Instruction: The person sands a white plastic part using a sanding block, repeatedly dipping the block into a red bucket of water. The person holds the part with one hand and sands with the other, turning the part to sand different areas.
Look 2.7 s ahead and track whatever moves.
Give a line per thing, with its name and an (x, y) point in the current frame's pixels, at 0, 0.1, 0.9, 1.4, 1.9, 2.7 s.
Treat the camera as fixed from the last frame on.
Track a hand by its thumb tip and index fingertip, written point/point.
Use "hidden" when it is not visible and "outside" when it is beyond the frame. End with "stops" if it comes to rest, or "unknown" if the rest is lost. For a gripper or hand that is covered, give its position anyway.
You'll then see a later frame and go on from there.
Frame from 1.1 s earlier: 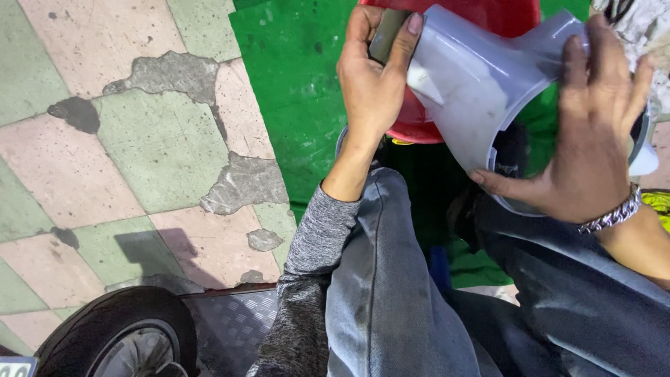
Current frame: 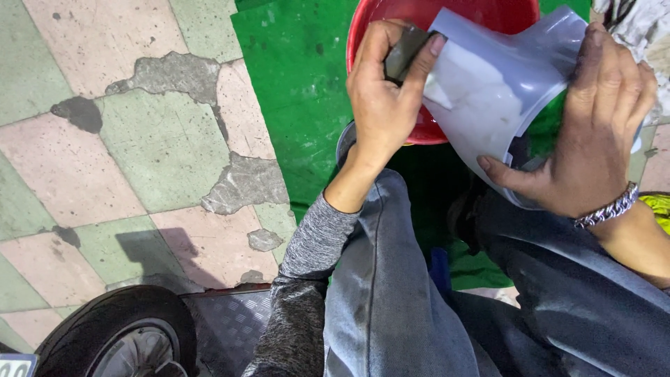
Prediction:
white-gray plastic part: (494, 86) (497, 88) (539, 83) (574, 97) (541, 84) (568, 68)
dark sanding block: (405, 52) (400, 47) (440, 54) (498, 71) (406, 32) (630, 120)
left hand: (436, 39)/(410, 55) (432, 36)/(410, 48) (480, 43)/(453, 50) (537, 70)/(505, 69) (402, 41)/(404, 38) (644, 124)/(639, 115)
right hand: (481, 159)/(594, 38) (482, 159)/(595, 36) (520, 183)/(633, 51) (519, 195)/(645, 70) (522, 185)/(643, 56) (529, 187)/(640, 74)

